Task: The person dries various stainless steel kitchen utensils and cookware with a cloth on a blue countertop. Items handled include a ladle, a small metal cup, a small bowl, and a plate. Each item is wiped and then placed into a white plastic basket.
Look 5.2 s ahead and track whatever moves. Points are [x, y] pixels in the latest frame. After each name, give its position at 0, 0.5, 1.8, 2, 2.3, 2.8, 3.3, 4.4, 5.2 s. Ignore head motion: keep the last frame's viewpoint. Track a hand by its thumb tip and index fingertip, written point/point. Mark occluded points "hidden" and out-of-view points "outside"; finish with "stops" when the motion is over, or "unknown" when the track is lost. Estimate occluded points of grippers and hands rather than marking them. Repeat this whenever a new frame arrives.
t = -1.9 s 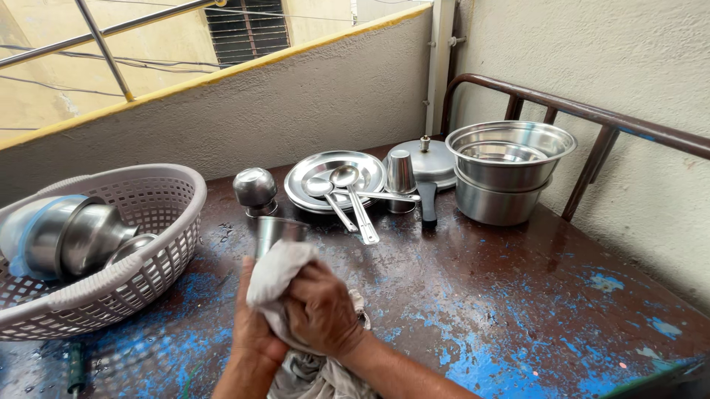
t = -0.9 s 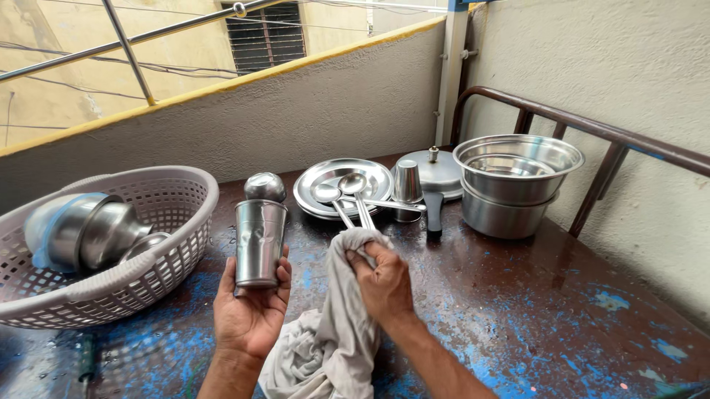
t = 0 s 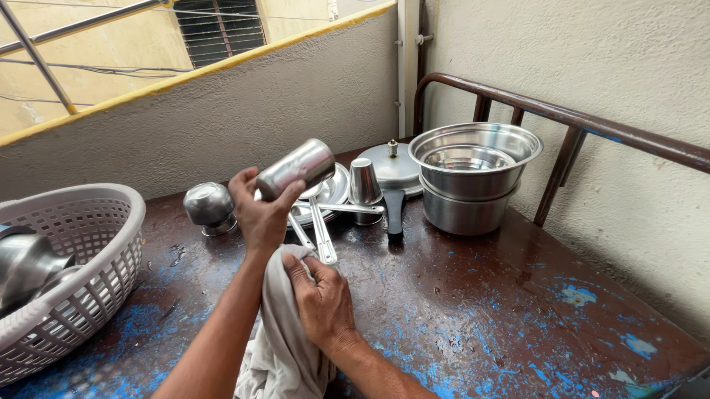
light grey cloth: [280, 332] [308, 320] [269, 354] [224, 356] [159, 363] [44, 353] [81, 327] outside outside
tall steel tumbler: [296, 170] [354, 158] [351, 187] stops
small shallow steel bowl: [58, 280] [58, 280] [58, 280] [58, 280] [58, 280] [58, 280] hidden [200, 341] [221, 342]
left hand: [298, 186]/[251, 171] [359, 157]/[330, 122] [247, 303]/[267, 282] [193, 301]/[230, 287] [140, 349]/[157, 333] outside [52, 311]/[96, 268] [160, 299]/[232, 279] [185, 305]/[230, 282]
right hand: [289, 255]/[283, 267] [305, 259]/[314, 290] [279, 262]/[277, 248] [182, 318]/[206, 268] [136, 321]/[133, 287] outside [46, 233]/[59, 230] [197, 326]/[207, 298] [231, 365]/[226, 341]

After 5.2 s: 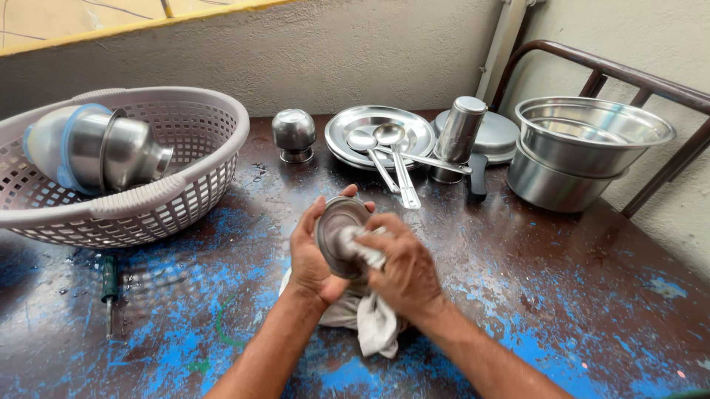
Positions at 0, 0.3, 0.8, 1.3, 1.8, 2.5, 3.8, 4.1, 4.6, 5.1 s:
left hand: [320, 194]/[358, 184] [303, 200]/[349, 192] [320, 206]/[360, 200] [316, 204]/[351, 199] [327, 200]/[364, 196] [321, 201]/[345, 190] [322, 206]/[350, 198] [322, 208]/[351, 196] [321, 206]/[349, 197] [317, 202]/[347, 195]
right hand: [352, 257]/[349, 235] [322, 250]/[326, 232] [354, 264]/[354, 248] [352, 220]/[357, 213] [340, 221]/[350, 206] [368, 236]/[357, 220] [364, 239]/[345, 226] [352, 237]/[342, 225] [339, 247]/[336, 235] [338, 245]/[333, 232]

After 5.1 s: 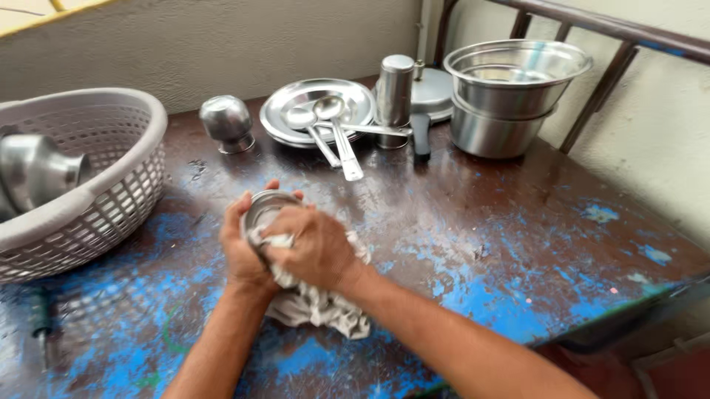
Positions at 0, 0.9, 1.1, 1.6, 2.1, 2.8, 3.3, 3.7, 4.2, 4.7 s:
light grey cloth: [319, 299] [322, 292] [321, 294] [322, 300] [301, 296] [323, 281] [310, 282] [321, 271] [324, 259] [327, 278]
small shallow steel bowl: [274, 225] [268, 229] [272, 229] [270, 220] [268, 217] [265, 222] [253, 211] [257, 204] [248, 212] [279, 227]
left hand: [246, 191]/[279, 179] [237, 199]/[272, 186] [245, 193]/[280, 185] [232, 194]/[270, 176] [224, 190]/[271, 175] [227, 191]/[270, 178] [206, 187]/[252, 185] [200, 179]/[259, 157] [203, 190]/[248, 162] [237, 193]/[283, 182]
right hand: [272, 231]/[265, 219] [297, 240]/[281, 238] [272, 245]/[258, 235] [269, 262]/[266, 251] [236, 240]/[236, 228] [294, 249]/[289, 237] [274, 237]/[269, 208] [295, 200]/[296, 202] [245, 251]/[230, 227] [276, 186]/[272, 187]

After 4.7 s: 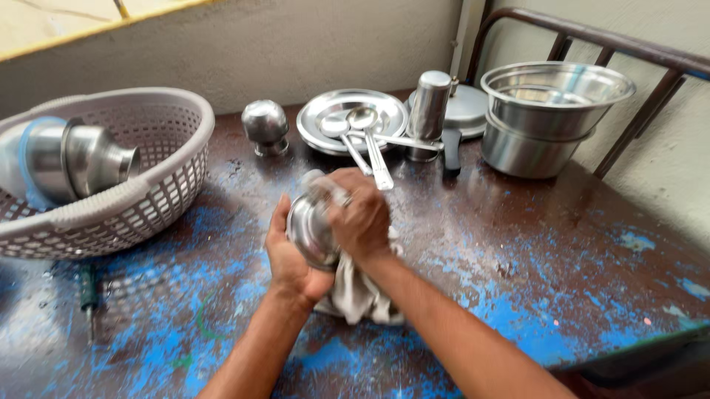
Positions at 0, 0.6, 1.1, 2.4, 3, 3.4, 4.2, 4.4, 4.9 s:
light grey cloth: [361, 283] [358, 284] [356, 278] [350, 292] [356, 278] [360, 285] [374, 269] [363, 282] [361, 300]
small shallow steel bowl: [316, 231] [315, 237] [317, 230] [298, 226] [318, 232] [310, 232] [315, 222] [316, 227] [298, 232]
left hand: [281, 195]/[324, 189] [273, 194]/[334, 195] [287, 193]/[324, 192] [261, 202]/[299, 185] [294, 198]/[322, 194] [282, 196]/[315, 191] [278, 202]/[317, 187] [280, 201]/[318, 193] [266, 197]/[311, 188]
right hand: [320, 191]/[315, 192] [304, 204]/[310, 203] [322, 178]/[330, 187] [323, 204]/[332, 204] [324, 180]/[331, 180] [302, 199]/[308, 194] [293, 237]/[294, 229] [322, 189]/[329, 190] [307, 239]/[303, 228]

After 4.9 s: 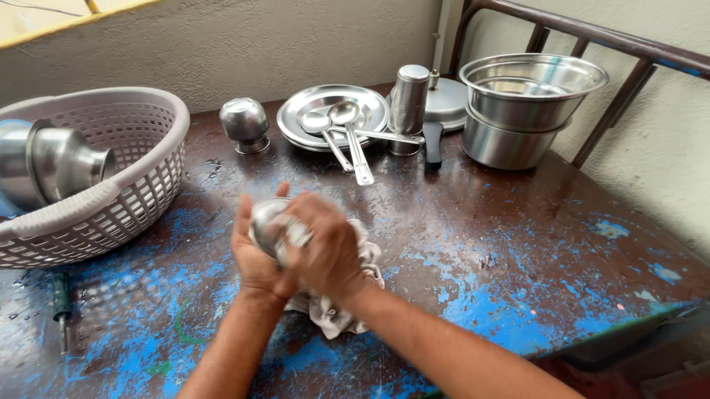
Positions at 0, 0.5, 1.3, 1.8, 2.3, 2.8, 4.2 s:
light grey cloth: [342, 294] [331, 273] [319, 278] [323, 274] [322, 284] [319, 288] [320, 262]
small shallow steel bowl: [277, 227] [242, 209] [242, 206] [295, 190] [277, 219] [278, 218] [289, 176]
left hand: [243, 193]/[290, 183] [190, 185]/[248, 164] [184, 188]/[233, 157] [254, 180]/[265, 164] [245, 184]/[293, 171] [251, 187]/[294, 185] [238, 159]/[271, 150]
right hand: [285, 234]/[280, 223] [267, 239]/[265, 235] [306, 209]/[305, 212] [299, 195]/[304, 186] [275, 202]/[279, 196] [265, 232]/[266, 224] [299, 216]/[298, 171]

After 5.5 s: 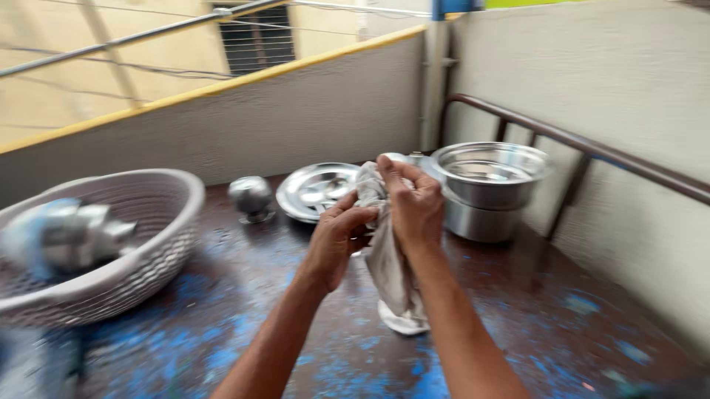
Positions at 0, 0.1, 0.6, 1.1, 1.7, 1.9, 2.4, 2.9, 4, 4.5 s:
light grey cloth: [388, 255] [344, 256] [197, 326] [196, 315] [196, 318] [201, 316] [207, 316] [178, 338] [150, 335] [187, 334]
small steel cup: hidden hidden hidden hidden hidden hidden [77, 228] outside outside outside
pale perforated plastic basket: [89, 244] [89, 244] [89, 244] [53, 249] [73, 241] [68, 244] [1, 263] [1, 263] [1, 263] [73, 237]
left hand: [367, 209]/[374, 191] [315, 208]/[327, 194] [112, 250]/[132, 234] [91, 297]/[111, 294] [95, 291]/[108, 283] [82, 277]/[100, 267] [69, 219]/[73, 181] outside outside [173, 280]/[184, 243]
right hand: [384, 159]/[385, 165] [318, 171]/[325, 169] [145, 249]/[137, 227] [127, 268]/[136, 257] [129, 275]/[138, 263] [133, 270]/[147, 252] [165, 256]/[164, 245] [85, 271]/[103, 255] [72, 262]/[80, 251] [134, 288]/[132, 273]

